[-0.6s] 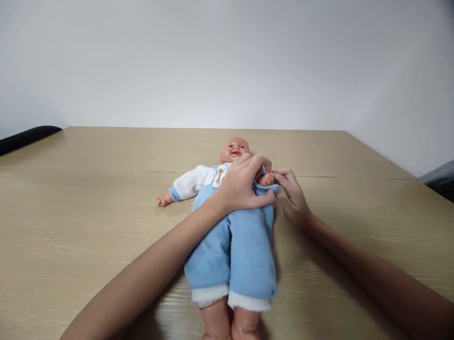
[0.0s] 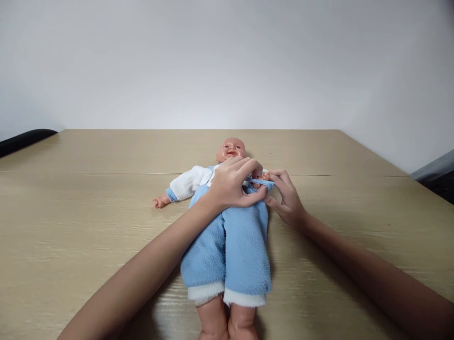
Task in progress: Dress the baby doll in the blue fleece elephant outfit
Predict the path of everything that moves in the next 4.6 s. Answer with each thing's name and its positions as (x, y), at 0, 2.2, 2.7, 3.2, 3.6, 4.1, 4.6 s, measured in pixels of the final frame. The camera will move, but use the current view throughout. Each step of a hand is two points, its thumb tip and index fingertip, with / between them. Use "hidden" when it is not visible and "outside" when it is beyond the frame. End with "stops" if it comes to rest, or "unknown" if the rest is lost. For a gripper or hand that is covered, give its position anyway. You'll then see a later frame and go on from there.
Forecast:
left hand: (266, 187)/(258, 179) (248, 164)/(249, 162) (245, 168)/(250, 164) (248, 170)/(248, 168) (243, 170)/(246, 167) (254, 172)/(258, 170) (267, 194)/(259, 193)

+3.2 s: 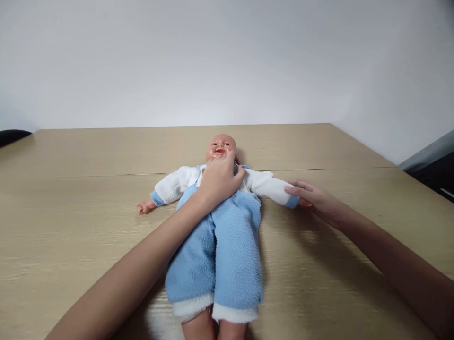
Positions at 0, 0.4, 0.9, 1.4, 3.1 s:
left hand: (239, 167)/(239, 165) (234, 167)/(237, 165) (245, 170)/(250, 167) (259, 192)/(252, 191) (231, 168)/(231, 161)
right hand: (283, 188)/(280, 188) (284, 189)/(288, 180) (255, 203)/(253, 197) (263, 198)/(265, 194) (256, 223)/(248, 203)

